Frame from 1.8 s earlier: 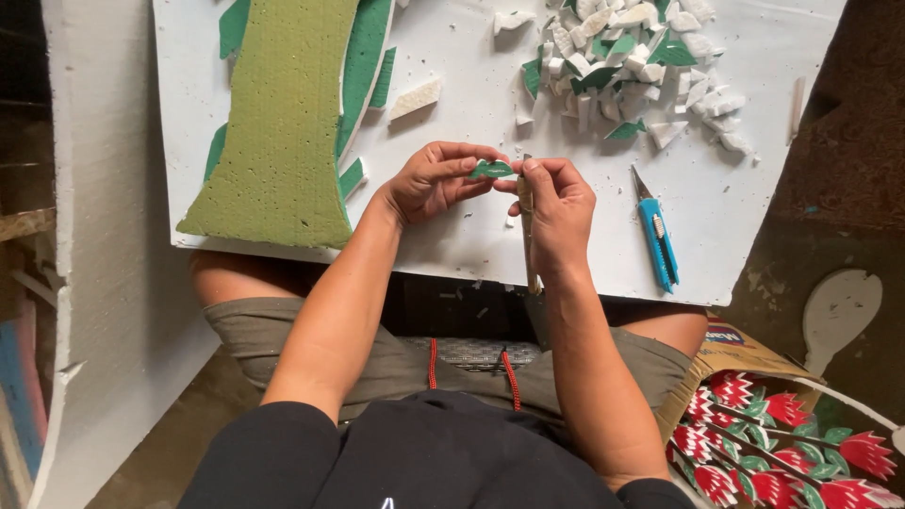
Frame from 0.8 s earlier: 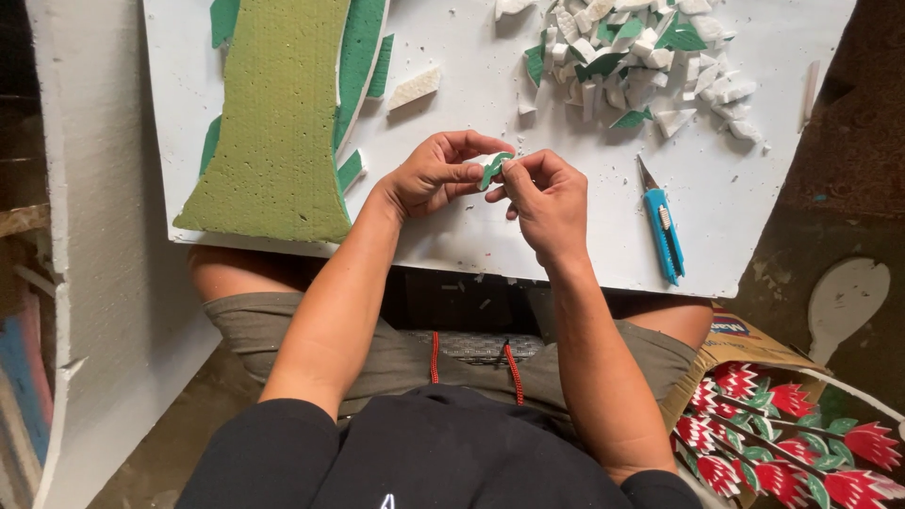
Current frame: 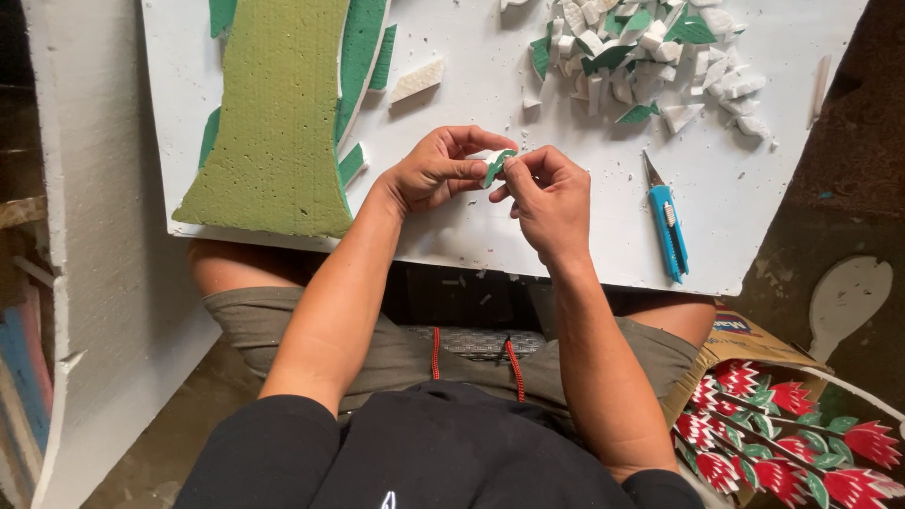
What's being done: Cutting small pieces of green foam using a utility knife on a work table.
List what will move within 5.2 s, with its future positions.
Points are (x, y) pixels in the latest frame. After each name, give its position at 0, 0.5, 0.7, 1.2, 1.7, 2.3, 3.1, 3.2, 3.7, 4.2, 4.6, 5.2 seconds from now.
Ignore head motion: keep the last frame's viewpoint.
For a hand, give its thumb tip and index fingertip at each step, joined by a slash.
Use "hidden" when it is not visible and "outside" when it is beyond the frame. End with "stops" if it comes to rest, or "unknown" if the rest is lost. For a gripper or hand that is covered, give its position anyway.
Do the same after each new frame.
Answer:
right hand: (510, 162)/(505, 171) (510, 162)/(504, 171) (509, 163)/(504, 172) (507, 165)/(503, 174) (510, 164)/(505, 171) (506, 167)/(503, 174) (509, 166)/(504, 173) (510, 165)/(503, 171) (521, 182)/(510, 187) (516, 159)/(514, 169) stops

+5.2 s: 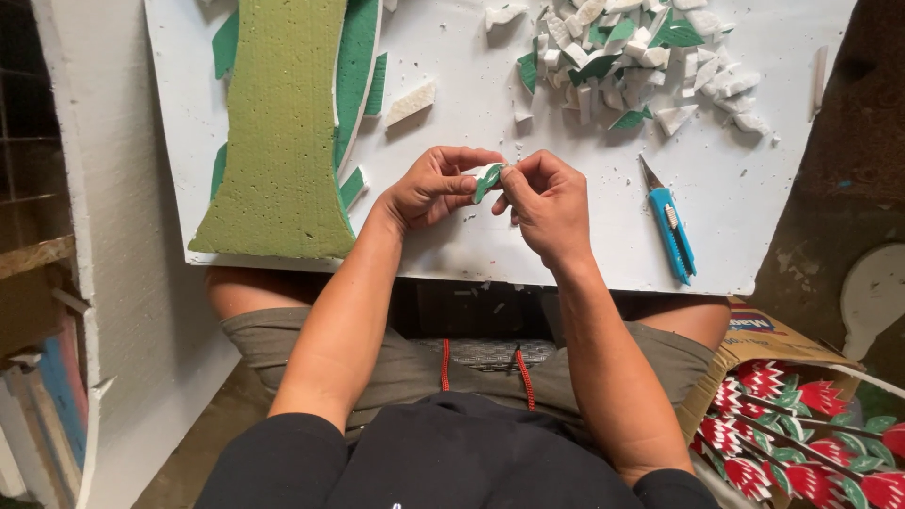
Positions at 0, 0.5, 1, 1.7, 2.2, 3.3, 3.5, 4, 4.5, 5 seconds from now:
right hand: (506, 172)/(503, 181) (507, 176)/(504, 185) (507, 178)/(505, 186) (505, 180)/(503, 185) (508, 178)/(506, 185) (508, 178)/(503, 184) (508, 181)/(504, 186) (505, 184)/(507, 192) (493, 223)/(487, 228) (525, 207)/(520, 215)

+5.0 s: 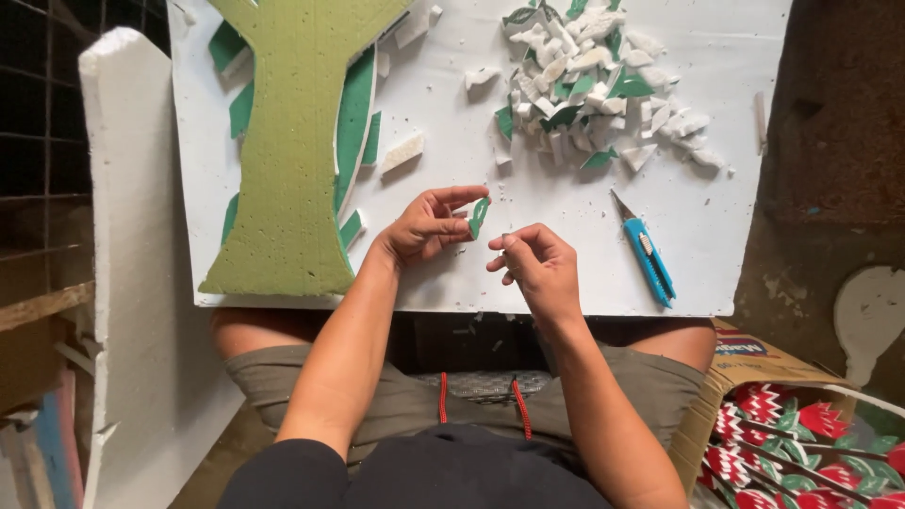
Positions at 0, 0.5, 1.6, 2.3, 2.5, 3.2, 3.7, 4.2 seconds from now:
left hand: (468, 228)/(483, 192) (464, 227)/(476, 186) (471, 223)/(478, 207) stops
right hand: (508, 238)/(504, 246) (491, 228)/(489, 234) stops

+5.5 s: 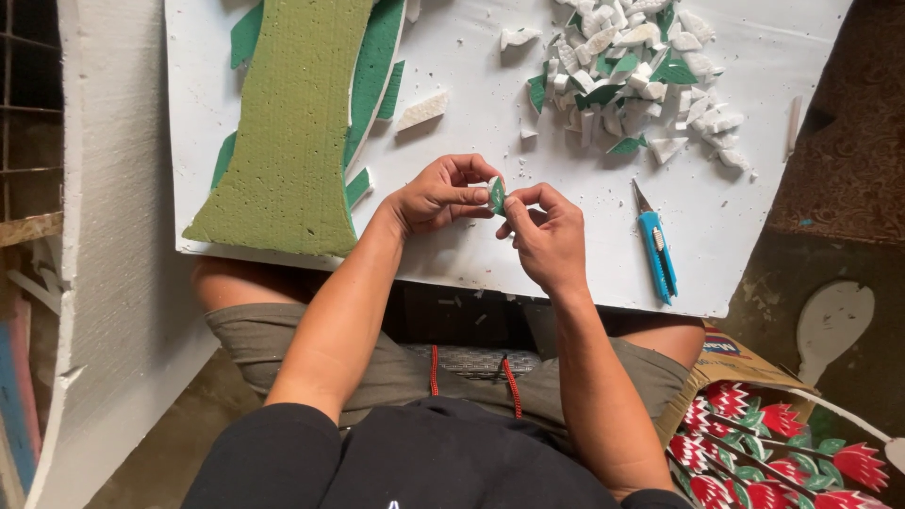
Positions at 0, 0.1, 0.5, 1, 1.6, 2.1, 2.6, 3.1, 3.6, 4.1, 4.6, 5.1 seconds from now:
carving knife with tan wrapped handle: hidden hidden hidden hidden hidden hidden hidden (532, 256) hidden hidden hidden (505, 226)
right hand: (512, 203)/(505, 208) (512, 203)/(505, 208) (511, 204)/(503, 208) (512, 204)/(506, 209) (509, 208)/(504, 213) (510, 212)/(503, 215) (509, 210)/(504, 213) (525, 202)/(522, 209) (518, 182)/(514, 188) (506, 196)/(502, 206) (501, 198)/(496, 209) (499, 200)/(494, 209)

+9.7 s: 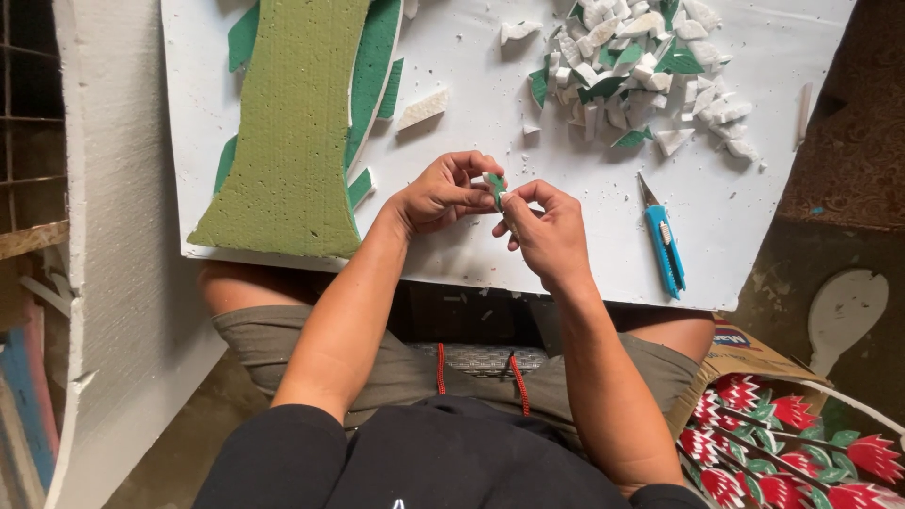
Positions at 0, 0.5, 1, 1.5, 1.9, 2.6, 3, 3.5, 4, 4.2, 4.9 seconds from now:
carving knife with tan wrapped handle: (511, 226) (512, 226) (515, 229) (516, 230) (516, 233) (518, 234) (521, 235) (522, 237) (532, 250) (546, 252) (516, 231)
left hand: (492, 202)/(496, 179) (492, 202)/(495, 179) (492, 203)/(495, 180) (494, 203)/(497, 180) (494, 204)/(497, 182) (494, 204)/(497, 182) (493, 202)/(498, 180) (493, 201)/(502, 176) (494, 195)/(510, 161) (494, 191)/(510, 157) (489, 192)/(502, 166)
right hand: (507, 200)/(502, 209) (505, 201)/(500, 210) (504, 200)/(500, 209) (505, 201)/(501, 210) (505, 204)/(501, 213) (503, 202)/(501, 210) (502, 202)/(500, 210) (505, 200)/(502, 209) (518, 197)/(514, 205) (543, 193)/(537, 200) (509, 199)/(507, 207)

